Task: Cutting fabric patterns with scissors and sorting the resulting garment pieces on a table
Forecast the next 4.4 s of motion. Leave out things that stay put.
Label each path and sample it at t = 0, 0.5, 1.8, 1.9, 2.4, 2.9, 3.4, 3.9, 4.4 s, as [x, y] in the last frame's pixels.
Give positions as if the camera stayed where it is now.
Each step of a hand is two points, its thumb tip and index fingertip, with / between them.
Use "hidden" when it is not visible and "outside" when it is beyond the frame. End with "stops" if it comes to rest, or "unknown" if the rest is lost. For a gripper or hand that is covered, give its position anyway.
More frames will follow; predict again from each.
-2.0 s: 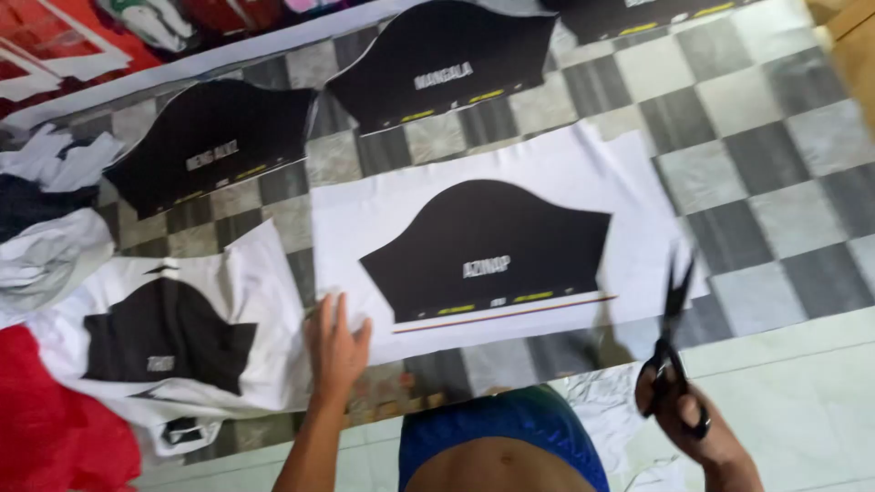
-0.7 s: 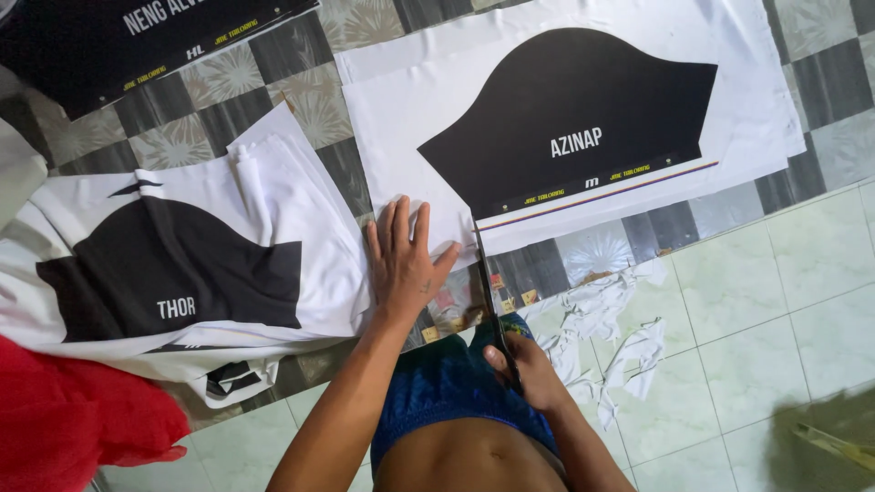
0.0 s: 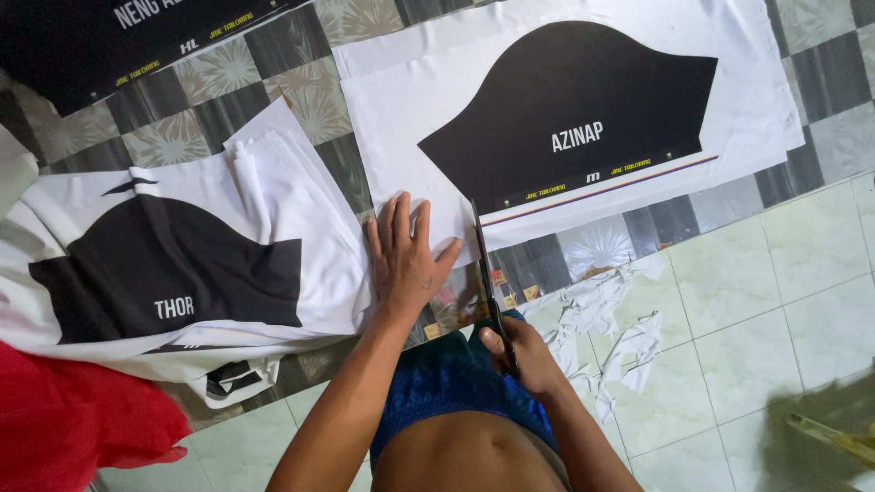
black tailor's scissors: [492, 301] [490, 302] [494, 293] [494, 293] [510, 272] [520, 257] [520, 255] [515, 243] [504, 230]
right hand: [478, 328]/[492, 350] [472, 331]/[490, 352] [477, 323]/[498, 343] [478, 322]/[498, 344] [507, 298]/[525, 323] [523, 285]/[545, 302] [523, 284]/[546, 298] [513, 272]/[536, 285] [503, 262]/[528, 272]

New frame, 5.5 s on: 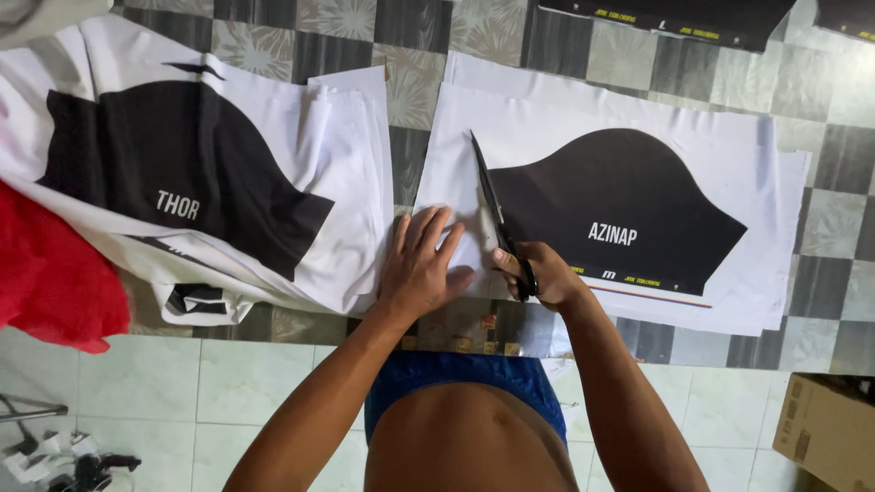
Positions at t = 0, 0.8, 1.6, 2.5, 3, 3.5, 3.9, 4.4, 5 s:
black tailor's scissors: [503, 232] [709, 426] [705, 395] [691, 375] [687, 371] [691, 373] [686, 355] [698, 347] [700, 329]
left hand: [473, 273]/[461, 223] [546, 277]/[539, 241] [566, 281]/[547, 245] [564, 280]/[543, 242] [564, 279]/[545, 241] [563, 283]/[544, 243] [545, 293]/[533, 248] stops
right hand: [492, 251]/[508, 271] [731, 476]/[693, 474] [709, 427]/[693, 435] [683, 398]/[675, 415] [676, 394]/[673, 411] [684, 395]/[672, 415] [678, 369]/[655, 390] [688, 353]/[663, 377] [683, 338]/[671, 369]

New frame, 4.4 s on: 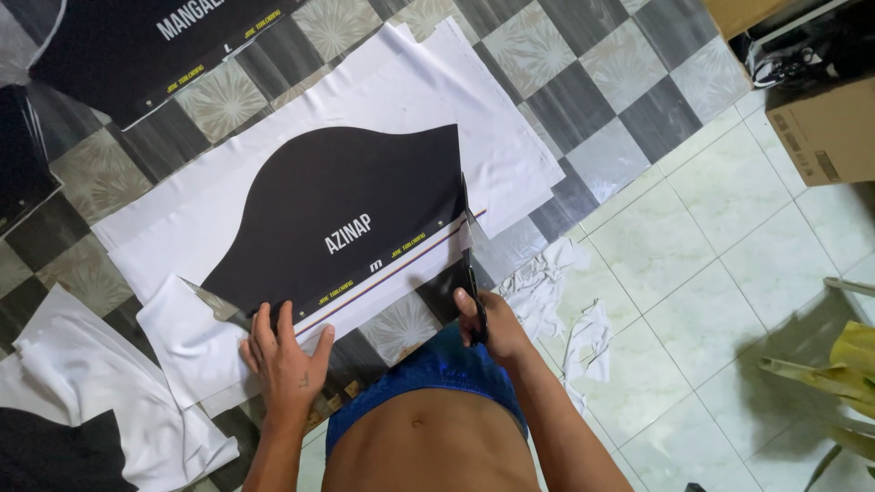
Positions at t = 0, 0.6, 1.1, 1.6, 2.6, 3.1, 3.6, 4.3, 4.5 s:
black tailor's scissors: [470, 271] [466, 251] [465, 239] [467, 227] [469, 195] [550, 125] [531, 97] [522, 88] [522, 88]
left hand: [328, 331]/[288, 306] [329, 330]/[288, 304] [327, 330]/[288, 305] [327, 328]/[289, 304] [326, 325]/[287, 302] [374, 276]/[327, 269] [451, 226]/[403, 232] stops
right hand: [455, 290]/[468, 318] [452, 275]/[472, 303] [449, 262]/[468, 288] [451, 246]/[475, 275] [455, 211]/[476, 242] [571, 142]/[597, 149] [557, 111]/[579, 99] [553, 98]/[569, 87] [554, 96]/[572, 83]

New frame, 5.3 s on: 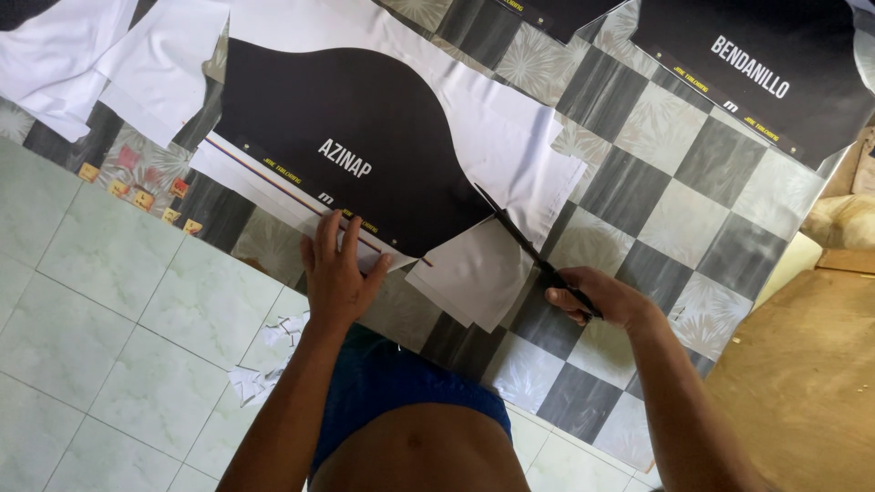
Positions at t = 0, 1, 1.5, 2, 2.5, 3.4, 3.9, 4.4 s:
black tailor's scissors: [541, 264] [526, 257] [517, 254] [498, 245] [480, 233] [475, 207] [484, 183] [481, 161]
right hand: [543, 295]/[562, 304] [522, 290]/[546, 297] [507, 284]/[531, 293] [488, 275]/[510, 289] [462, 252]/[486, 277] [461, 221]/[483, 240] [474, 201]/[496, 223] [472, 176]/[494, 198]

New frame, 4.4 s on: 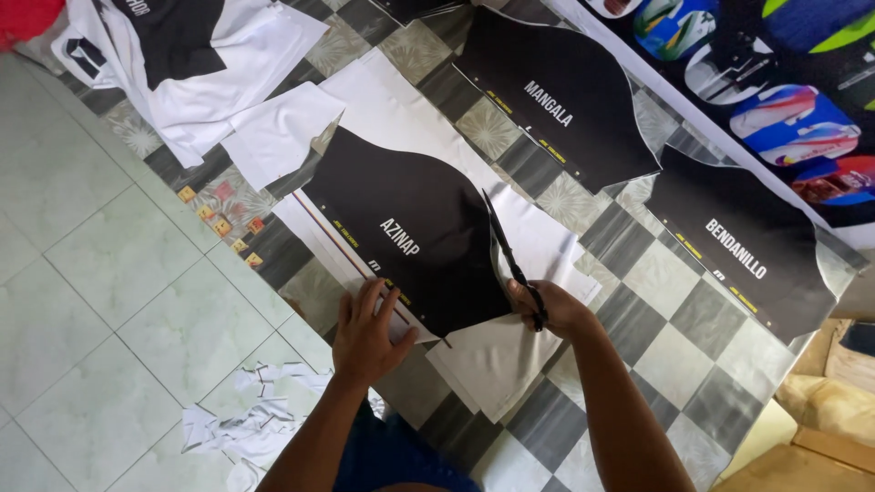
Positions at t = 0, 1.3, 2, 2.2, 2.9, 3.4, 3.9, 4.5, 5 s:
black tailor's scissors: [514, 268] [518, 228] [524, 209] [522, 206] [519, 192] [517, 189] [505, 178] [498, 163] [488, 156]
right hand: [504, 278]/[517, 301] [519, 252]/[532, 257] [538, 235]/[546, 235] [530, 232]/[546, 233] [531, 217]/[547, 213] [530, 212]/[540, 208] [523, 200]/[534, 196] [516, 186]/[528, 179] [512, 169]/[521, 163]

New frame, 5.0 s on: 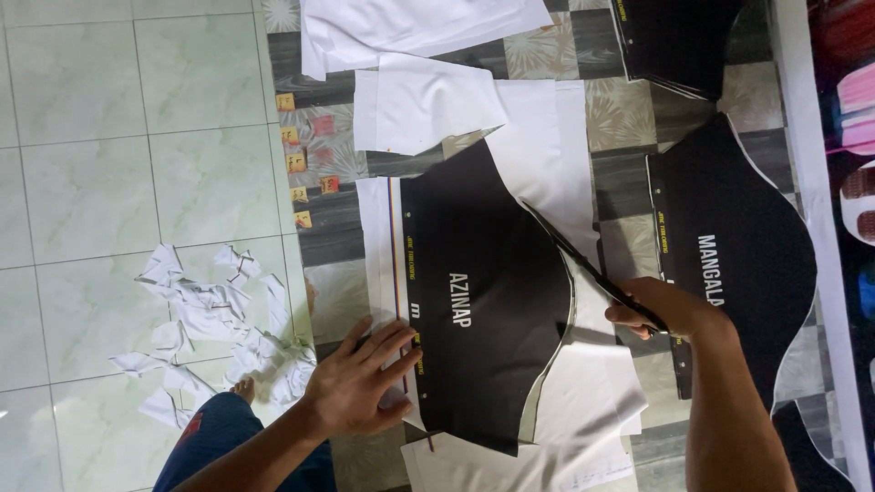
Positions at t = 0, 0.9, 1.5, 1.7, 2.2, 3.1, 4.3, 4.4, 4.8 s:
black tailor's scissors: [606, 283] [583, 266] [556, 256] [551, 252] [536, 233] [534, 382] outside stops
white fabric margin offcut: [591, 362] [591, 362] [591, 362] [591, 362] [591, 362] [582, 380] [577, 423] stops
left hand: [412, 401]/[420, 350] [409, 400]/[420, 350] [407, 401]/[418, 350] [408, 404]/[416, 351] [406, 405]/[416, 350] [396, 407]/[404, 380] [400, 430]/[400, 418] [399, 431]/[401, 422] [407, 430]/[406, 419]
right hand: [620, 317]/[635, 320] [589, 303]/[605, 304] [553, 290]/[569, 293] [542, 287]/[565, 296] [525, 259]/[542, 269] [527, 411]/[516, 432] outside outside outside

